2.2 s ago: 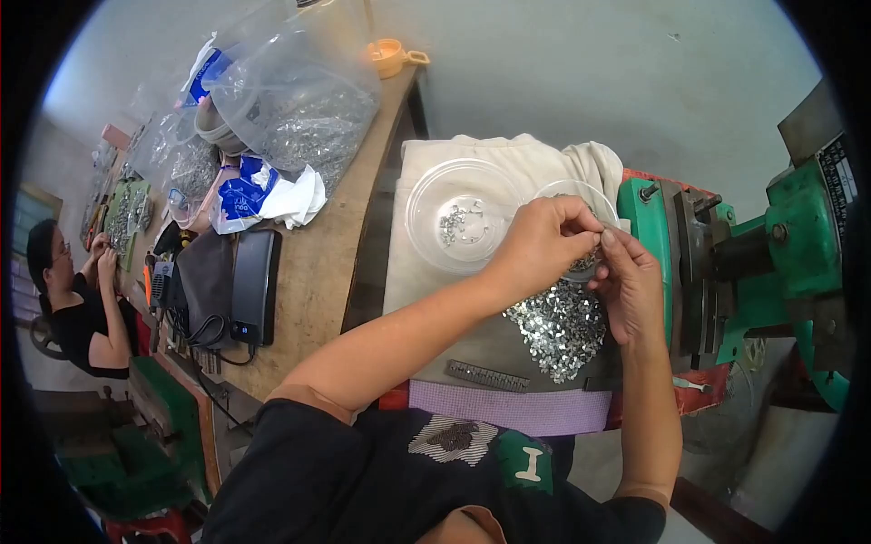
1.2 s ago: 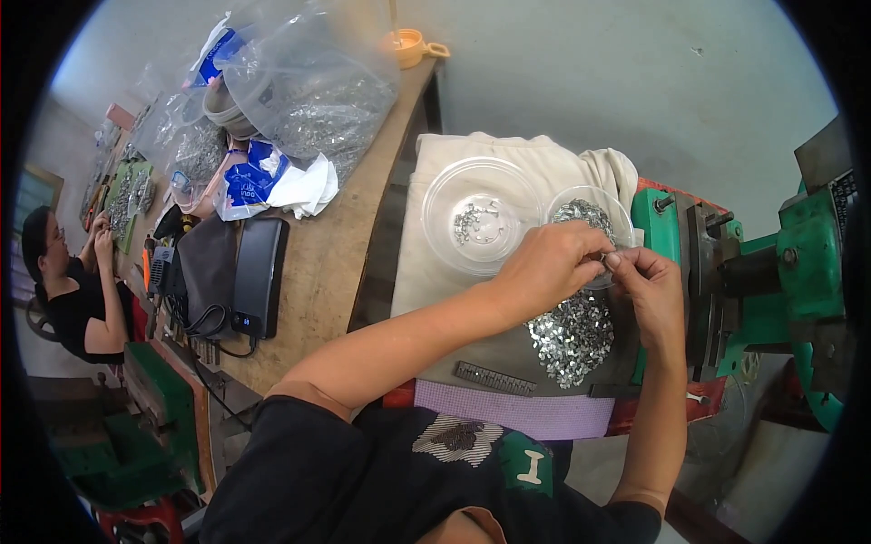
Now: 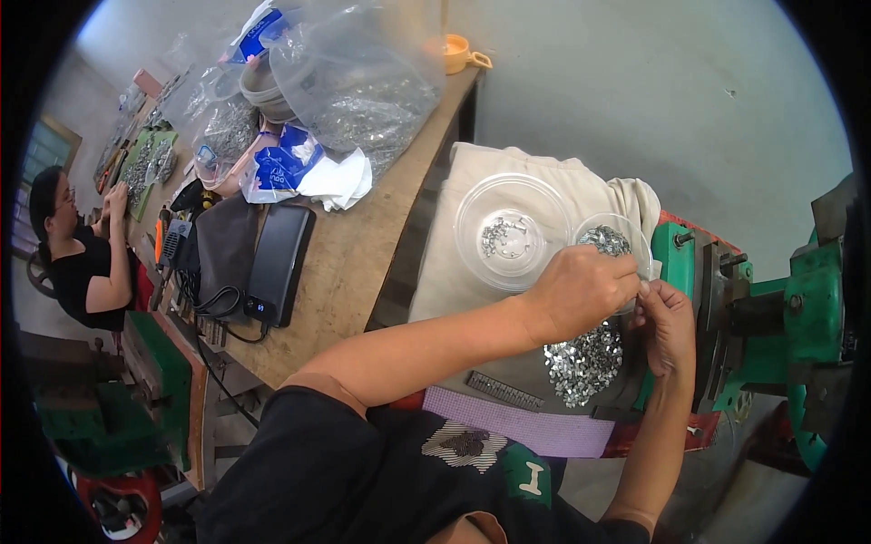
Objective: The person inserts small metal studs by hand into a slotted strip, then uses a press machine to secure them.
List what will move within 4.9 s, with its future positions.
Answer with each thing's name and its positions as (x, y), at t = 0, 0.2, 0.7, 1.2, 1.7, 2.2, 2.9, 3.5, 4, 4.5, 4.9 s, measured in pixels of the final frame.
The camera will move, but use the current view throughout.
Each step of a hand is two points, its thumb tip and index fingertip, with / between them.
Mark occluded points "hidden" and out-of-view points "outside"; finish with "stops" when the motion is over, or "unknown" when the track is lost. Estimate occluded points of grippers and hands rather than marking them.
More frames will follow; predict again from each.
slotted metal strip: (505, 390) (505, 390) (505, 390) (505, 390) (501, 391) (502, 391) (500, 391) (480, 384) stops
left hand: (630, 296)/(615, 290) (624, 298)/(615, 294) (599, 303)/(593, 301) (496, 334)/(519, 323) (451, 391)/(469, 375) (454, 400)/(480, 379) (452, 401)/(480, 380) (460, 394)/(464, 369) stops
right hand: (638, 282)/(636, 300) (641, 284)/(638, 299) (632, 283)/(629, 285) (554, 361)/(554, 356) (529, 380)/(533, 370) (528, 379)/(533, 370) (520, 379)/(527, 373) (484, 380)/(492, 372) stops

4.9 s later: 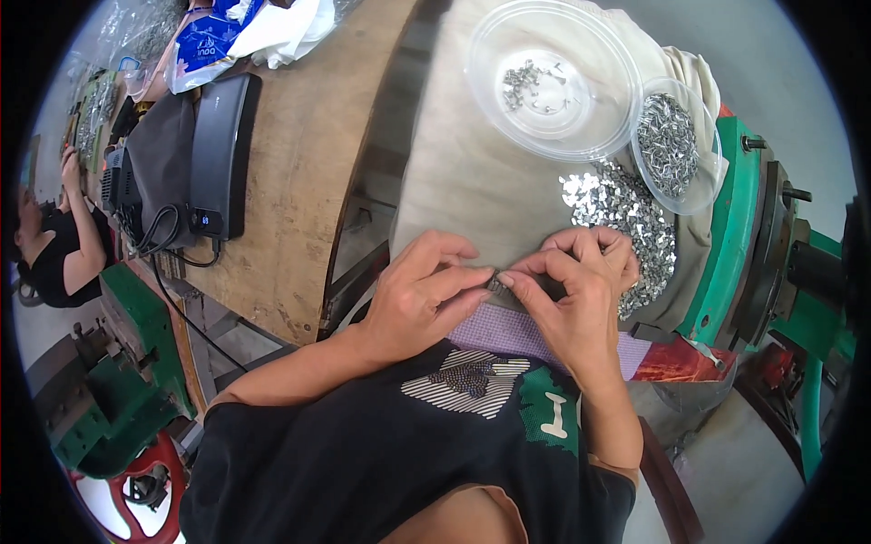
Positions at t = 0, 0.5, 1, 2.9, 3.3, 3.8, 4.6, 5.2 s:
slotted metal strip: (499, 286) (505, 284) (508, 286) hidden (528, 295) (528, 296) (528, 297) (520, 316)
right hand: (508, 283)/(523, 272) (515, 288)/(529, 276) (524, 290)/(536, 279) (548, 304)/(559, 292) (560, 308)/(571, 297) (561, 310)/(572, 299) (580, 333)/(592, 315) (572, 320)/(580, 309)

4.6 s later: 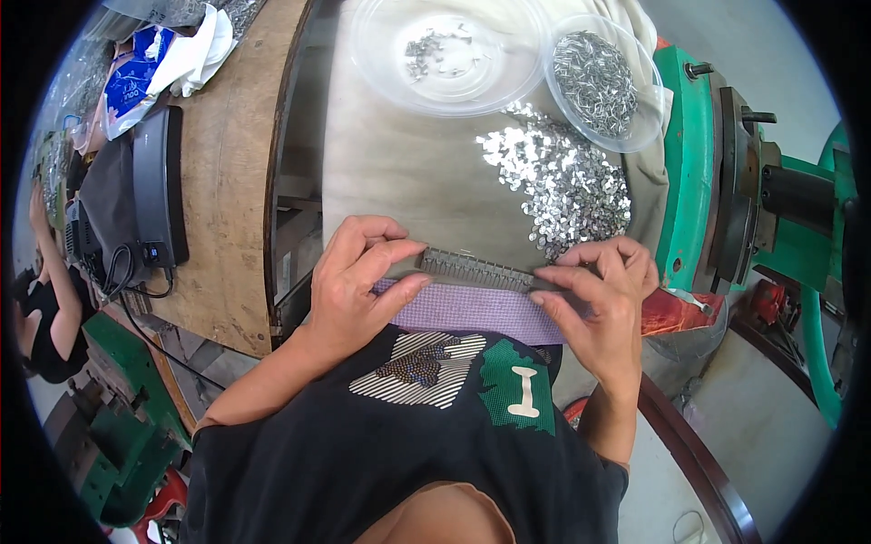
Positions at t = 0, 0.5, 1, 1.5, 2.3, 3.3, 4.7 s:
slotted metal strip: (471, 269) (465, 290) (463, 290) (470, 288) (469, 288) (452, 281) (465, 281)
left hand: (415, 280)/(415, 247) (415, 299)/(407, 271) (416, 300)/(409, 273) (421, 297)/(415, 272) (418, 296)/(412, 270) (394, 291)/(388, 263) (406, 291)/(406, 263)
right hand: (540, 298)/(548, 276) (525, 286)/(530, 272) (492, 266)/(495, 255) (538, 291)/(541, 284) (522, 291)/(529, 281) (541, 293)/(548, 287) (530, 303)/(537, 291)

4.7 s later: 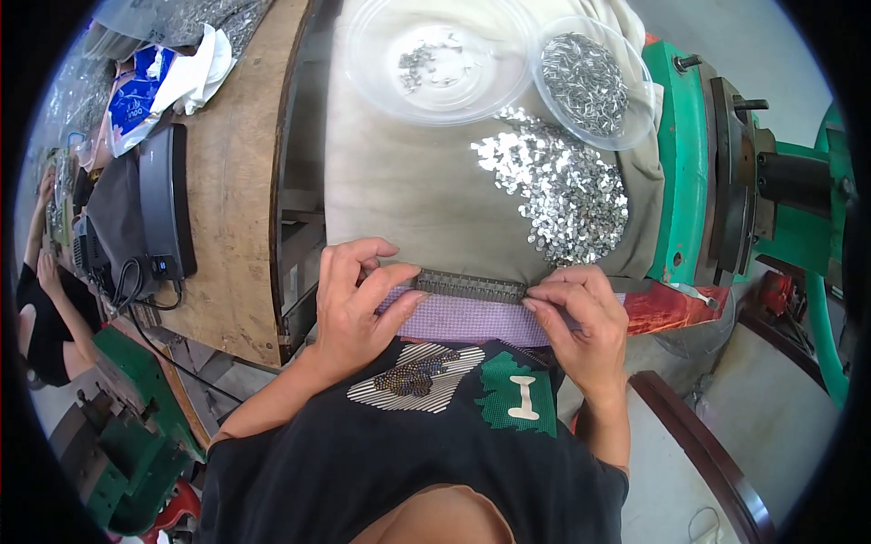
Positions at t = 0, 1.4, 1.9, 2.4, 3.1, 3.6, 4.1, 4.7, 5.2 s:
slotted metal strip: (465, 286) (466, 283) (469, 278) (480, 283) (480, 312) (475, 283) (475, 277) (464, 275) (483, 280)
flat metal cover bar: (629, 284) (537, 295) (479, 292) (485, 295) (483, 305) (476, 291) (475, 288) (465, 287) (541, 245)
left hand: (409, 298)/(407, 271) (410, 276)/(402, 271) (427, 288)/(411, 283) (429, 297)/(413, 291) (422, 317)/(426, 289) (423, 305)/(417, 276) (431, 298)/(415, 275) (433, 299)/(424, 273) (427, 276)/(421, 269)
right hand: (530, 304)/(537, 293) (561, 313)/(577, 291) (507, 314)/(511, 287) (524, 313)/(540, 284) (522, 326)/(538, 308) (525, 308)/(539, 287) (528, 302)/(541, 280) (495, 311)/(496, 278) (557, 269)/(569, 241)

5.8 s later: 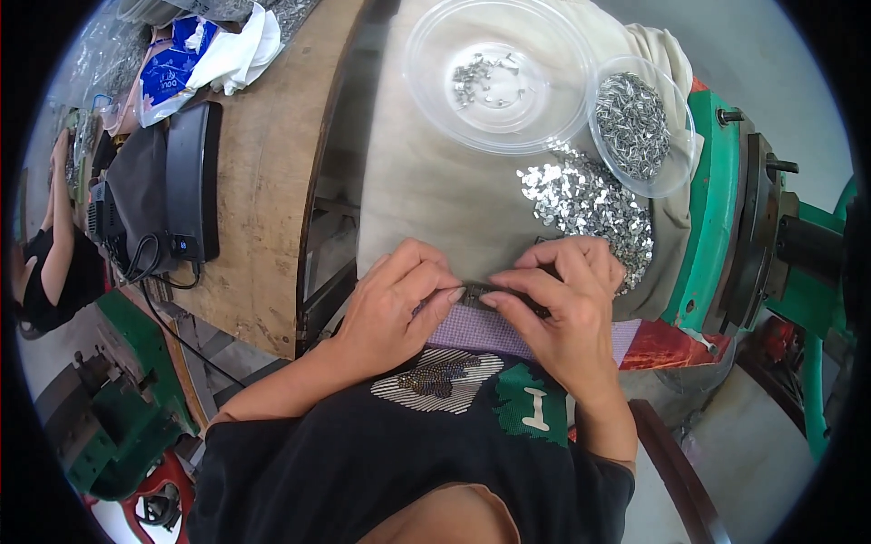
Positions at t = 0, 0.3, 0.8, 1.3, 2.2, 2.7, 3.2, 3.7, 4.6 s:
slotted metal strip: (487, 295) (485, 297) (500, 303) (507, 303) stops
right hand: (496, 304)/(503, 284) (501, 300)/(508, 283) (535, 309)/(545, 293) (547, 308)/(556, 290) (569, 319)/(576, 304) (564, 313)/(571, 305) (565, 328)/(574, 318) stops

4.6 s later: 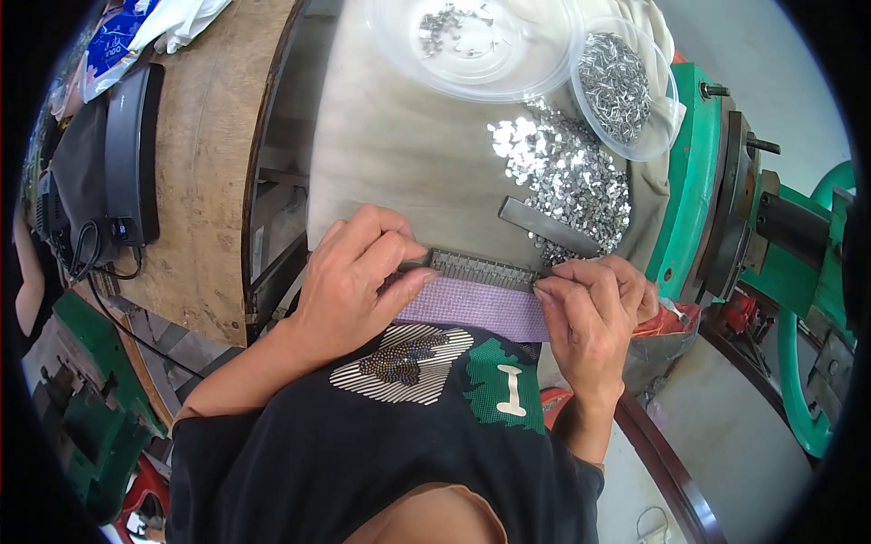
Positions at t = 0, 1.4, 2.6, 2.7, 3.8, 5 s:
slotted metal strip: (480, 269) (463, 261) (476, 261) (476, 262) (480, 289) (480, 303)
flat metal cover bar: (550, 228) (508, 272) (486, 277) (486, 278) (489, 283) (484, 299)
left hand: (414, 276)/(410, 256) (406, 254)/(399, 252) (416, 270)/(402, 269) (415, 270)/(403, 269) (445, 298)/(458, 267) (434, 312)/(446, 286)
right hand: (544, 296)/(548, 291) (539, 296)/(551, 271) (520, 303)/(538, 275) (519, 303)/(539, 275) (513, 301)/(530, 291) (532, 302)/(536, 294)

